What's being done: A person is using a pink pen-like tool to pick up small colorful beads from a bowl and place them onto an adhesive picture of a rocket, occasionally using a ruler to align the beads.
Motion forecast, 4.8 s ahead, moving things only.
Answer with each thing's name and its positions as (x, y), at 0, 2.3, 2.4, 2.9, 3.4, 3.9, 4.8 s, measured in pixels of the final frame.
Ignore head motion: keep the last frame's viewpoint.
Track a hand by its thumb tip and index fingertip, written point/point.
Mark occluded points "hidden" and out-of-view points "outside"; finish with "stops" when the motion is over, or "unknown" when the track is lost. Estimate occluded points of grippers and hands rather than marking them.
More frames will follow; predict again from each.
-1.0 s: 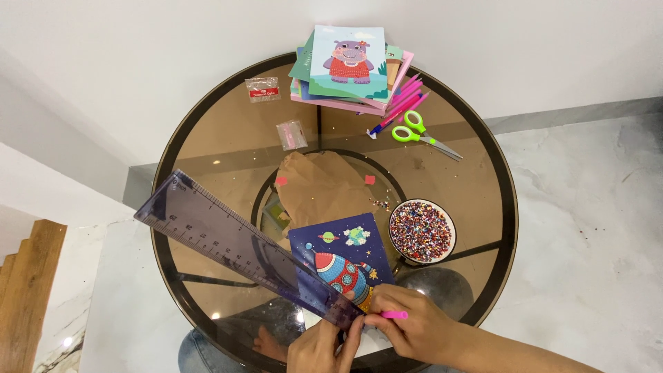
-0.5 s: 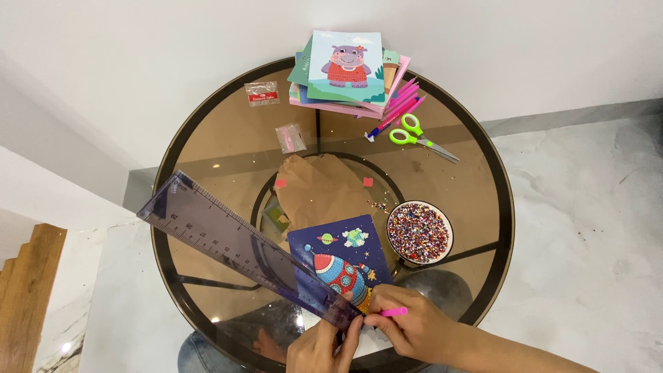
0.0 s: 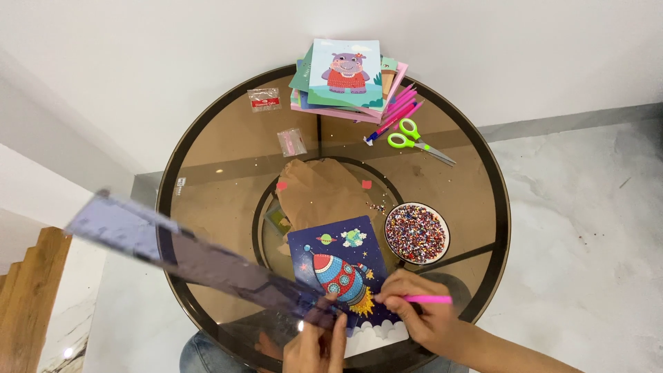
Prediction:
translucent purple ruler: (207, 265) (179, 282) (194, 279) (242, 262) (260, 258) stops
pink bead pen: (420, 299) (477, 210) (481, 224) (409, 305) (407, 315) (413, 305) (405, 307)
left hand: (344, 319)/(332, 295) (337, 312)/(322, 293) (342, 312)/(327, 291) (364, 324)/(348, 293) (371, 327)/(358, 297) stops
right hand: (384, 302)/(375, 300) (460, 210)/(449, 200) (460, 224)/(442, 221) (391, 309)/(389, 314) (387, 318)/(396, 322) (392, 313)/(394, 320) (387, 310)/(395, 318)

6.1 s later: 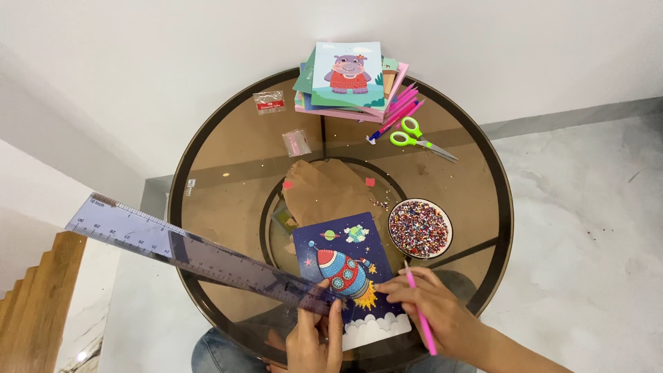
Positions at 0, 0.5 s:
pink bead pen: (420, 306) (398, 325)
right hand: (403, 305)/(388, 300) (384, 329)/(379, 315)

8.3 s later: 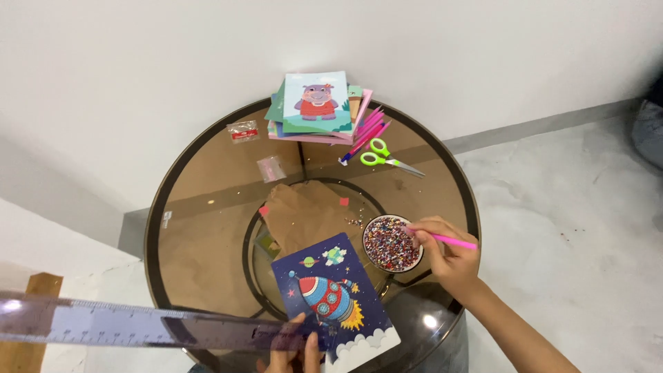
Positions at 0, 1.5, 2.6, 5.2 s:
translucent purple ruler: (150, 326) (223, 275) (222, 275) hidden
pink bead pen: (442, 238) (356, 314) (356, 315) (436, 244)
left hand: (316, 337)/(302, 320) (332, 332)/(318, 303) (332, 332)/(320, 304) unknown
right hand: (415, 237)/(407, 232) (338, 322)/(345, 323) (339, 322)/(347, 323) (417, 244)/(410, 251)

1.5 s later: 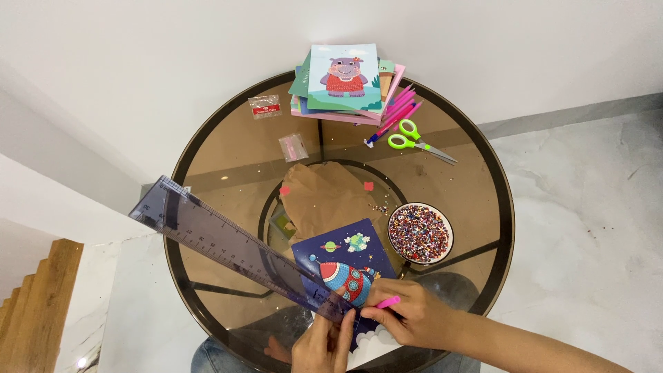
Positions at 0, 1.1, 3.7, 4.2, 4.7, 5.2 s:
translucent purple ruler: (243, 253) (242, 253) hidden hidden (183, 325) (225, 266)
pink bead pen: (383, 305) (384, 306) (475, 237) (460, 234) (474, 229) (414, 277)
right hand: (364, 312)/(371, 313) (365, 312)/(373, 312) (455, 235)/(445, 242) (439, 236)/(441, 242) (451, 229)/(442, 229) (404, 276)/(396, 290)

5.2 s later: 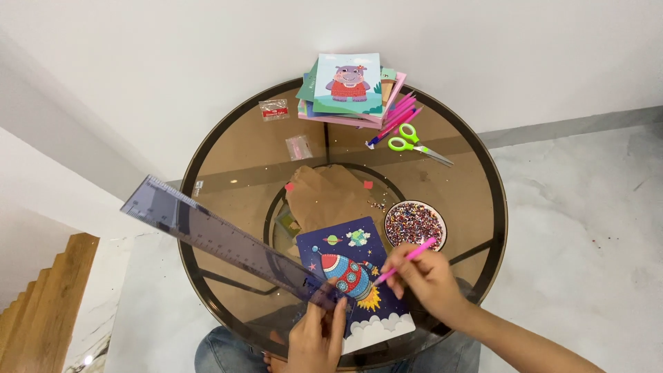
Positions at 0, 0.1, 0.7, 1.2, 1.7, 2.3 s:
translucent purple ruler: (234, 247) (241, 244) (263, 240) stops
pink bead pen: (404, 261) (388, 272) (374, 283) (362, 299) (367, 302) (370, 299)
right hand: (395, 260)/(387, 272) (374, 275)/(374, 288) (356, 291)/(359, 294) (347, 303)/(367, 305) (351, 302)/(368, 306) (353, 303)/(363, 306)

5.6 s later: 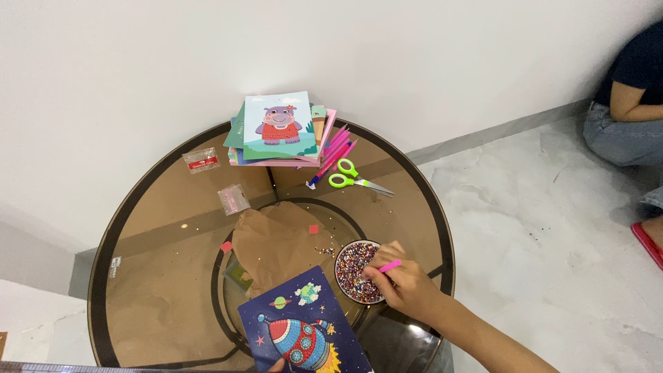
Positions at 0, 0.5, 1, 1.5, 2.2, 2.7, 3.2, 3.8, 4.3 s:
translucent purple ruler: hidden hidden (121, 372) (161, 319) (176, 307) (172, 311) (171, 310) (173, 306) (177, 306)
pink bead pen: (385, 267) (384, 269) (387, 258) (336, 319) (314, 338) (310, 354) (311, 344) (315, 331) (312, 336)
right hand: (366, 270)/(368, 277) (364, 272)/(367, 278) (372, 260)/(360, 268) (317, 330)/(313, 342) (295, 349)/(293, 346) (288, 355)/(296, 354) (291, 351)/(297, 349) (299, 343)/(301, 346) (295, 349)/(304, 350)

